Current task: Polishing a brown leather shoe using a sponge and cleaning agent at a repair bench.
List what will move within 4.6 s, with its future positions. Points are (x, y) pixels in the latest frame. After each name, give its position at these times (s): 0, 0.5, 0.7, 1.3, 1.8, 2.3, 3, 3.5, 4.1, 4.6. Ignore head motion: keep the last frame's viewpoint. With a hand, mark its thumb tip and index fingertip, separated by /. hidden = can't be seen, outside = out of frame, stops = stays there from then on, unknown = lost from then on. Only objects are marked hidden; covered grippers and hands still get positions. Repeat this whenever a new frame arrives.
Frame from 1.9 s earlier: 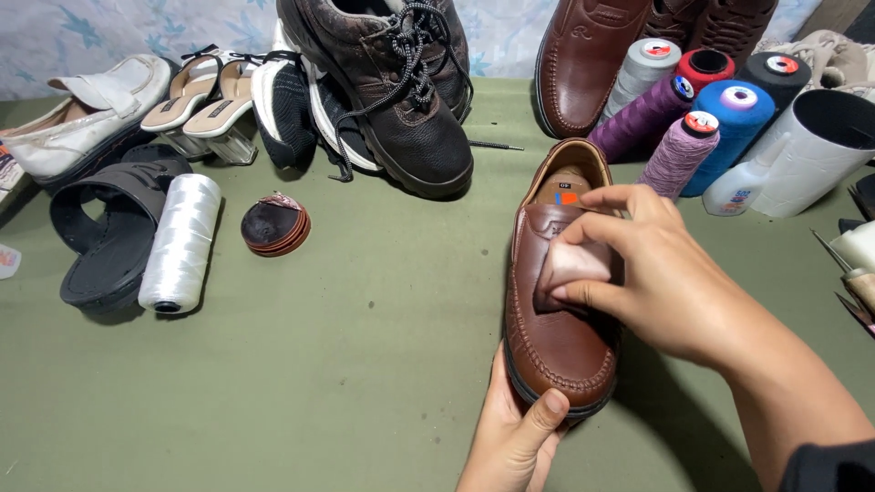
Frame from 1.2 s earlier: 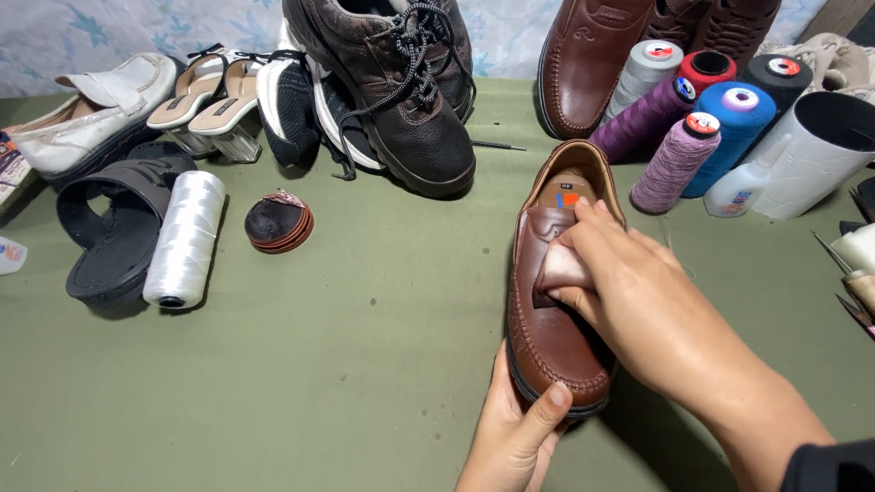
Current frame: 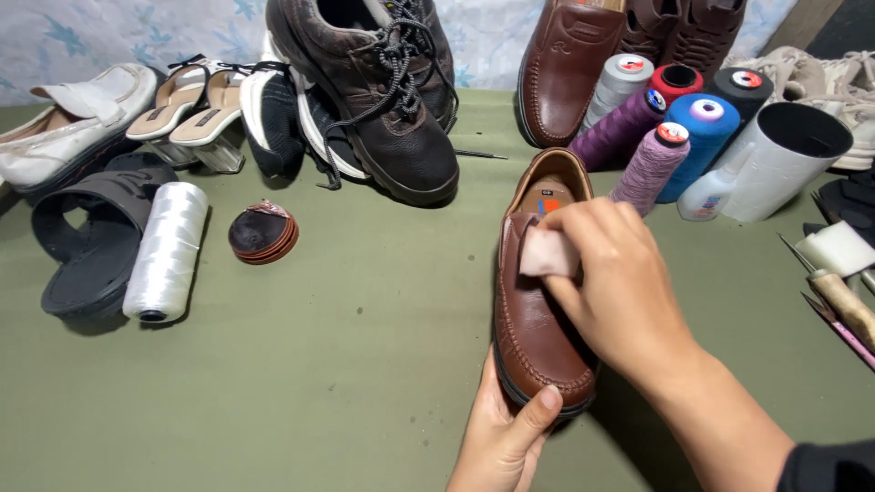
polish-stained white sponge: (547, 251) (536, 279) (537, 239) (602, 259) (600, 373) (576, 356) (589, 200) (540, 284) (586, 366) (600, 358)
left hand: (555, 391)/(529, 313) (557, 392)/(529, 313) (558, 391)/(529, 318) (554, 385)/(528, 317) (546, 382)/(534, 322) (536, 392)/(536, 322) (571, 406)/(532, 316) stops
right hand: (554, 271)/(548, 236) (520, 312)/(527, 267) (521, 267)/(536, 230) (617, 285)/(608, 250) (580, 397)/(589, 361) (553, 386)/(556, 341) (588, 218)/(600, 175) (536, 308)/(531, 267) (598, 389)/(573, 345) (608, 382)/(591, 332)

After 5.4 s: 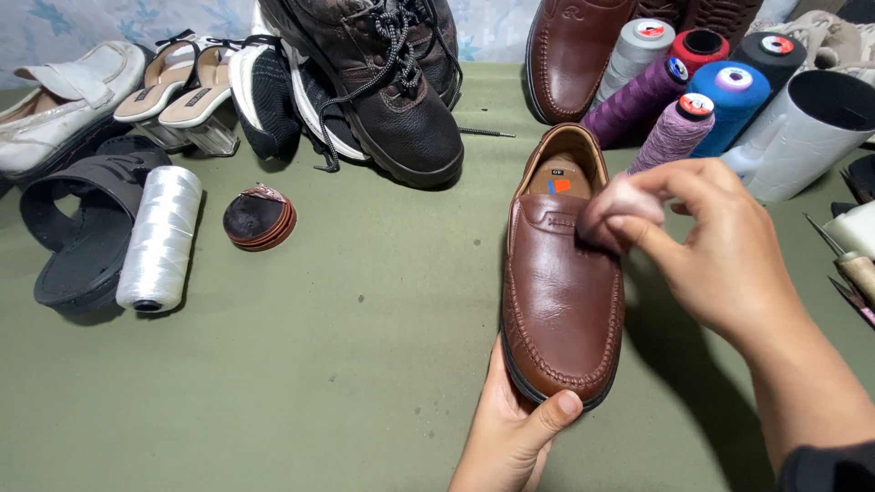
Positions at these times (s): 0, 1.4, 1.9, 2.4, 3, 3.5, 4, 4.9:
polish-stained white sponge: (619, 212) (593, 348) (480, 239) (534, 234) (513, 304) (621, 389) (608, 226) (575, 334)
left hand: (574, 398)/(538, 307) (563, 397)/(539, 305) (483, 344)/(528, 303) (552, 367)/(533, 301) (584, 406)/(541, 306) (593, 418)/(548, 309) (570, 385)/(539, 302) (522, 355)/(527, 307)
right hand: (623, 225)/(624, 195) (576, 374)/(593, 333) (503, 259)/(487, 233) (539, 249)/(524, 209) (521, 319)/(519, 310) (643, 395)/(613, 372) (615, 246)/(605, 205) (574, 372)/(534, 313)

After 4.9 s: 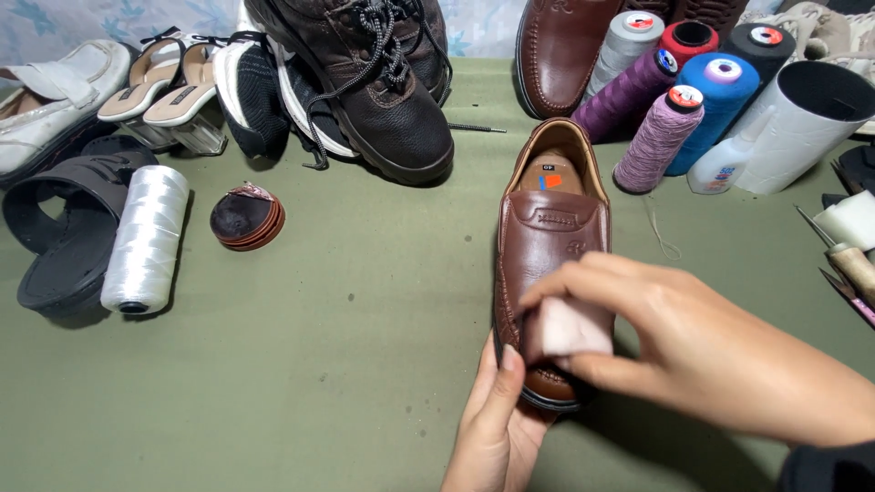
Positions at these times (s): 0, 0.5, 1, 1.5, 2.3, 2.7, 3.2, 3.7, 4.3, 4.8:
brown leather loafer: (552, 260) (553, 262) (553, 258) (552, 260) (553, 261) (543, 259) (549, 264) (549, 279) (556, 272) (542, 283)
polish-stained white sponge: (566, 329) (547, 187) (581, 372) (609, 240) (580, 334) (615, 334) (509, 325) (638, 173) (474, 357) (565, 234)
left hand: (514, 351)/(519, 303) (537, 355)/(530, 298) (503, 343)/(526, 296) (534, 357)/(528, 300) (551, 364)/(531, 298) (509, 364)/(476, 258) (499, 360)/(475, 273) (507, 376)/(483, 295) (503, 376)/(481, 305) (507, 379)/(477, 297)
right hand: (565, 368)/(524, 309) (552, 209)/(537, 167) (587, 385)/(547, 350) (616, 266)/(589, 226) (586, 364)/(563, 308) (606, 349)/(598, 301) (496, 349)/(492, 276) (607, 189)/(632, 162) (465, 372)/(476, 336) (531, 263)/(533, 236)

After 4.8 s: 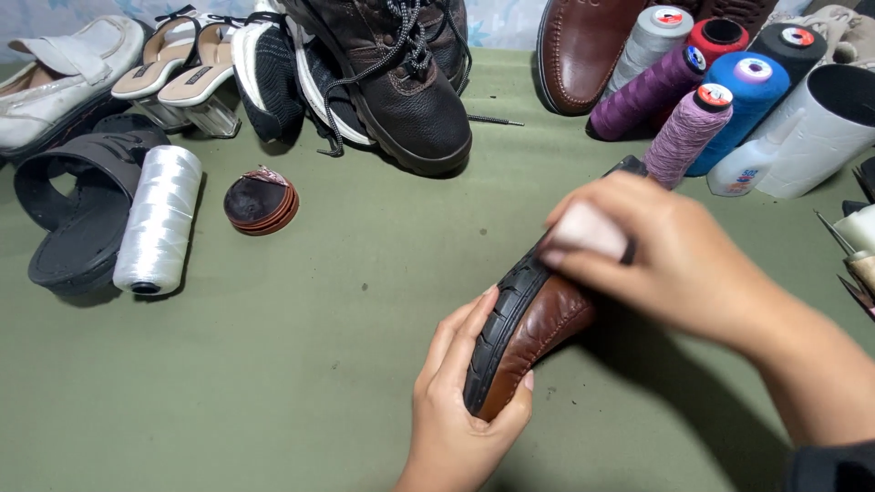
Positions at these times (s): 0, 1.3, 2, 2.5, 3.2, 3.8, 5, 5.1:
brown leather loafer: (561, 283) (575, 274) (559, 270) (551, 262) (536, 247) (525, 246) (539, 257) (560, 263)
polish-stained white sponge: (587, 234) (730, 192) (690, 204) (664, 244) (471, 411) (522, 339) (524, 347) (526, 350)
left hand: (521, 378)/(494, 294) (501, 353)/(470, 282) (458, 313)/(488, 294) (493, 368)/(462, 294) (432, 350)/(465, 303) (433, 339)/(465, 299) (480, 367)/(461, 311) (476, 365)/(463, 311)
right hand: (550, 262)/(553, 235) (727, 176)/(719, 182) (675, 199)/(684, 173) (642, 249)/(657, 209) (479, 406)/(465, 369) (518, 370)/(510, 295) (524, 361)/(510, 313) (517, 351)/(511, 311)

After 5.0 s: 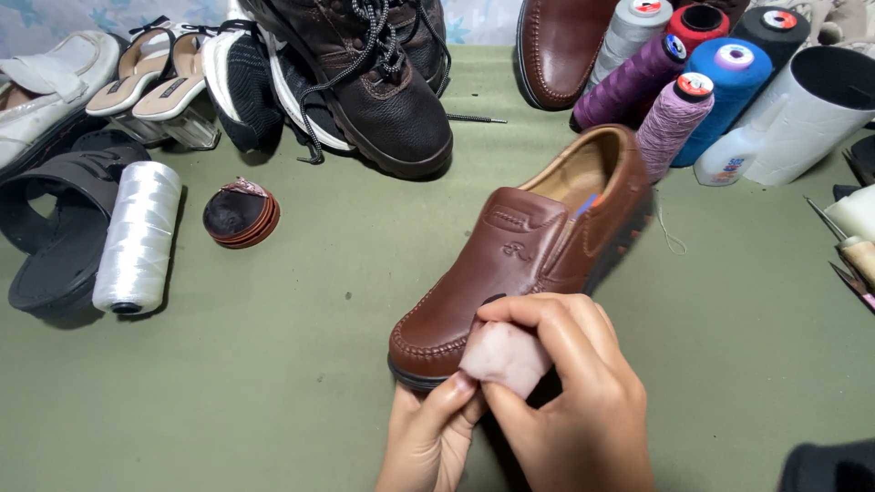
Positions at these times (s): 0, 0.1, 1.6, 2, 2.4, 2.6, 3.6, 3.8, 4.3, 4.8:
brown leather loafer: (524, 260) (544, 265) (544, 280) (544, 277) (549, 275) (547, 276) (542, 279) (542, 277) (545, 276) (541, 282)
polish-stained white sponge: (505, 357) (506, 360) (725, 206) (576, 324) (466, 364) (502, 346) (697, 229) (654, 264) (442, 369) (577, 231)
left hand: (467, 375)/(448, 317) (462, 373)/(449, 317) (457, 344)/(448, 300) (448, 343)/(445, 300) (402, 335)/(457, 299) (406, 338)/(455, 299) (408, 336)/(446, 295) (408, 335)/(448, 297) (387, 339)/(464, 312) (383, 332)/(454, 292)
right hand: (506, 370)/(489, 323) (497, 361)/(488, 322) (691, 203)/(739, 178) (542, 316)/(570, 288) (443, 389)/(471, 319) (475, 376)/(488, 309) (661, 237)/(710, 200) (618, 266)/(661, 235) (433, 380)/(432, 321) (553, 253)/(568, 200)

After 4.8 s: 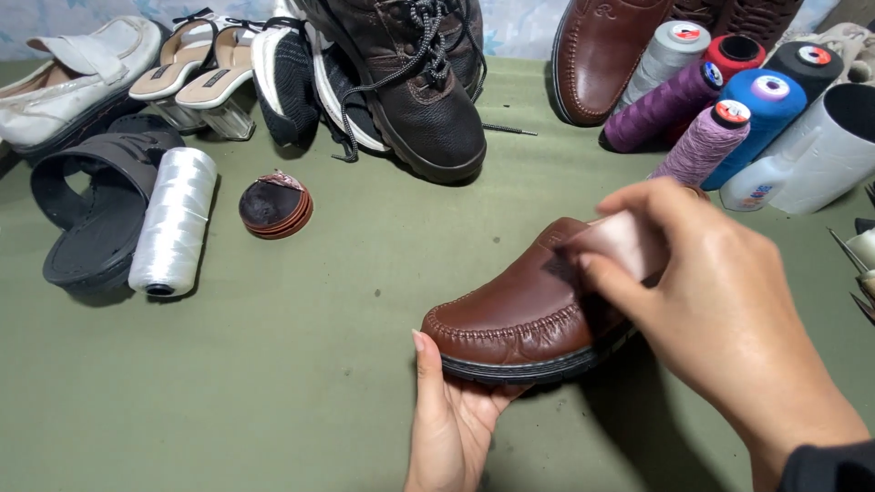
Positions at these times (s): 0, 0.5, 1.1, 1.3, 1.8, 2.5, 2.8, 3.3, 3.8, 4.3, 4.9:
brown leather loafer: (571, 294) (578, 290) (585, 299) (590, 299) (601, 308) (606, 318) (611, 330) (610, 337) (610, 325) (607, 322) (616, 328)
polish-stained white sponge: (614, 246) (458, 324) (488, 289) (465, 320) (486, 321) (488, 298) (459, 349) (613, 254) (474, 365) (558, 388) (483, 389)
left hand: (415, 332)/(482, 298) (401, 341)/(473, 292) (410, 341)/(467, 300) (417, 338)/(485, 295) (431, 349)/(484, 311) (432, 346)/(477, 316) (416, 338)/(469, 307) (436, 342)/(482, 301) (391, 342)/(485, 298) (440, 342)/(477, 301) (432, 351)/(479, 305)
right hand: (589, 266)/(606, 215) (445, 334)/(438, 286) (495, 308)/(483, 263) (462, 338)/(449, 290) (459, 341)/(452, 284) (495, 305)/(482, 260) (451, 379)/(434, 302) (583, 275)/(590, 223) (470, 372)/(459, 320) (540, 402)/(529, 356) (475, 381)/(468, 342)

